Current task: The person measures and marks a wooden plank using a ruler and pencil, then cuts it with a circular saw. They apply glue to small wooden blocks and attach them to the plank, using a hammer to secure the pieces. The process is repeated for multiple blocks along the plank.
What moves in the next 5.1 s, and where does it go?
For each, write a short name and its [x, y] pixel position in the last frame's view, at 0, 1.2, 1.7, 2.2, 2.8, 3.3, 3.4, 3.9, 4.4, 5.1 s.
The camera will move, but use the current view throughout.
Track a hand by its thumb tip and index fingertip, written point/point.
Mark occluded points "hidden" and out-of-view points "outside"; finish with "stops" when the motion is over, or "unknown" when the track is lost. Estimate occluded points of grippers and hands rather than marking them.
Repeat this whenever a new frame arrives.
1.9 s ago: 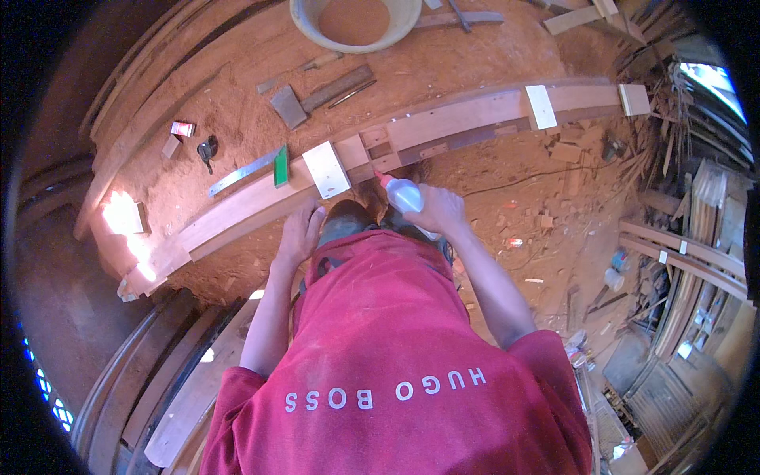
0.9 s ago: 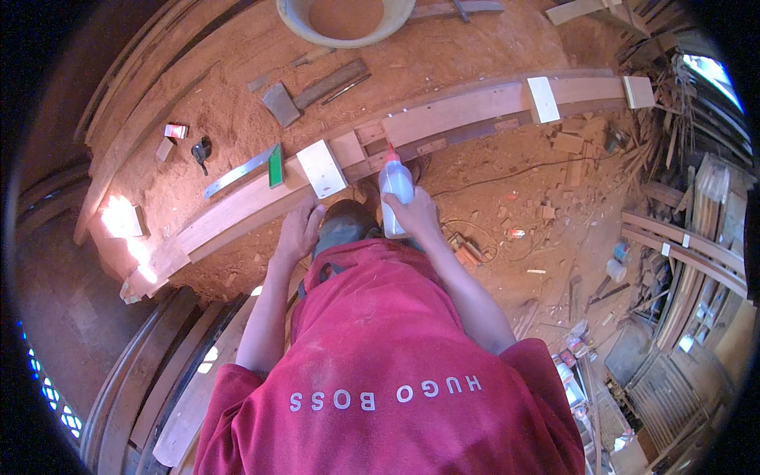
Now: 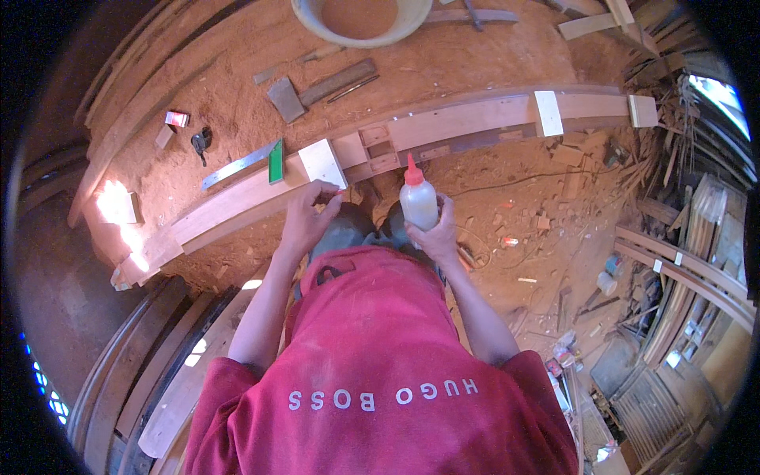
white glue bottle with red nozzle: [418, 199] [450, 180] [495, 145] [549, 23] stops
small pale wooden block: [322, 164] [322, 164] [322, 164] [322, 164] [315, 176] [352, 174] [360, 170] [376, 156] [381, 150] [390, 143]
left hand: [339, 199]/[335, 193] [394, 172]/[390, 159] [434, 144]/[437, 131] [347, 189]/[336, 177] [345, 181]/[287, 183] [380, 178]/[330, 176] [385, 179]/[336, 175] [400, 166]/[357, 159] [403, 164]/[363, 154] [407, 167]/[370, 168]
right hand: [407, 222]/[435, 195] [446, 203]/[463, 164] [489, 173]/[496, 128] [524, 34]/[550, 33] [546, 51]/[567, 47] outside [536, 2]/outside [599, 0]/[607, 0] [366, 88]/[355, 78] [344, 88]/[336, 73]

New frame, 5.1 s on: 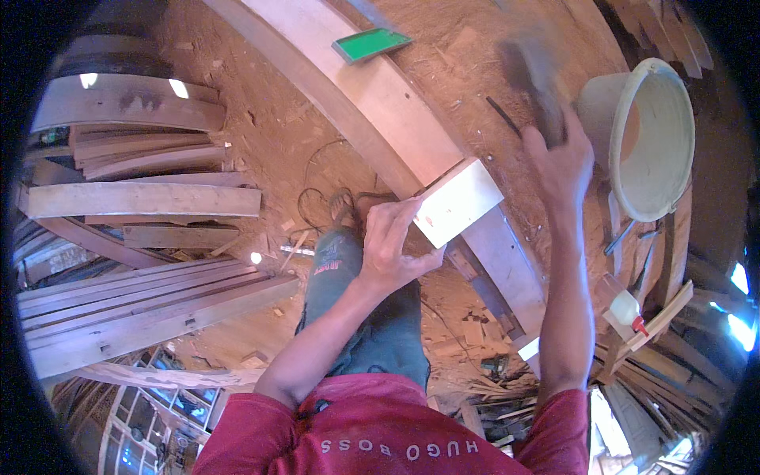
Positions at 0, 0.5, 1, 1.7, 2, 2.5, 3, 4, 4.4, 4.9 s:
hatchet with wooden handle: [537, 85] [564, 243] [520, 269] [504, 218] [492, 209] [520, 244] [484, 224] [497, 230] [483, 213] [471, 219]
left hand: [435, 241]/[421, 199] [429, 240]/[416, 197] [430, 238]/[418, 195] [426, 238]/[417, 196] [426, 241]/[414, 197] [426, 242]/[415, 198] [426, 245]/[414, 199] stops
right hand: [536, 127]/[551, 110] [526, 262]/[546, 251] [489, 265]/[505, 248] [483, 241]/[503, 223] [480, 237]/[495, 231] [488, 252]/[505, 236] [481, 250]/[494, 231] [482, 239]/[499, 213] [483, 246]/[497, 218] [477, 256]/[488, 227]

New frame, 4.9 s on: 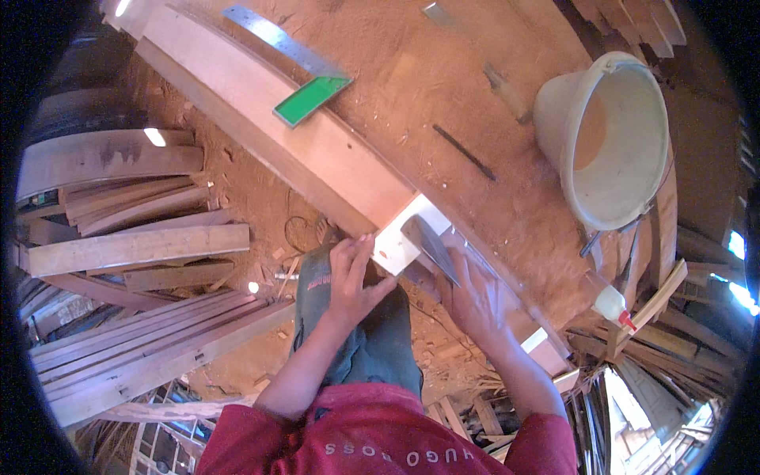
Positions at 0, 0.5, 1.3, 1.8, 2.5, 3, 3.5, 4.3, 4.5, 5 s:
hatchet with wooden handle: [431, 249] [431, 260] [432, 303] [390, 333] [247, 308] [249, 305] [333, 261] [374, 231] [388, 236] [357, 256]
left hand: [390, 273]/[371, 237] [383, 274]/[357, 229] [384, 234]/[401, 164] [391, 234]/[422, 193] [325, 198]/[413, 178] [374, 219]/[430, 237] [408, 182]/[447, 167] [391, 179]/[402, 160] [388, 175]/[403, 157] [384, 185]/[406, 166]
right hand: [442, 281]/[450, 252] [437, 287]/[450, 260] [408, 316]/[422, 316] [366, 321]/[363, 324] [234, 294]/[233, 293] [237, 292]/[235, 290] [305, 266]/[332, 276] [357, 255]/[380, 254] [362, 245]/[385, 252] [349, 246]/[365, 248]

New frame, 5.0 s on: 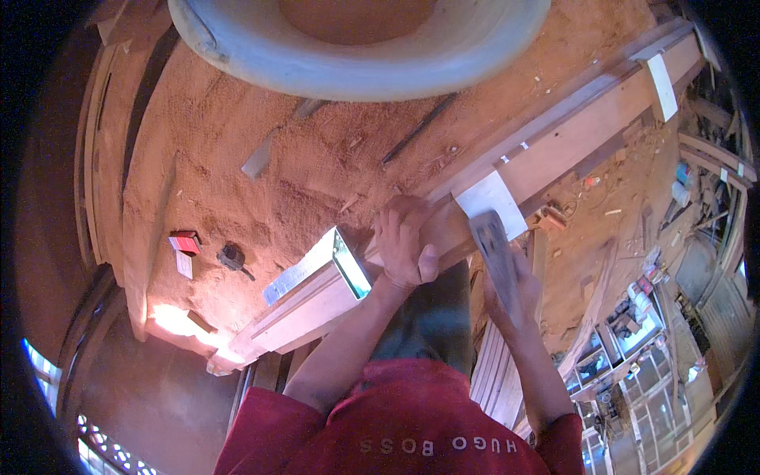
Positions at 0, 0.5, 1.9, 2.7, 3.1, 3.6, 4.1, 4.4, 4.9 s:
hatchet with wooden handle: [496, 256] [492, 251] [498, 229] [476, 273] [430, 301] [428, 296] [422, 288] [508, 282] [562, 120]
left hand: [438, 246]/[425, 205] [451, 236]/[459, 207] [438, 228]/[440, 194] [441, 228]/[428, 180] [440, 214]/[433, 177] [417, 209]/[395, 175] [426, 214]/[415, 175] [442, 218]/[438, 189] [555, 224]/[549, 178]
right hand: [485, 261]/[494, 244] [489, 274]/[499, 257] [494, 269]/[510, 257] [465, 301]/[462, 294] [417, 307]/[416, 305] [423, 301]/[417, 299] [411, 291]/[411, 290] [485, 295]/[489, 288] [542, 149]/[560, 143]

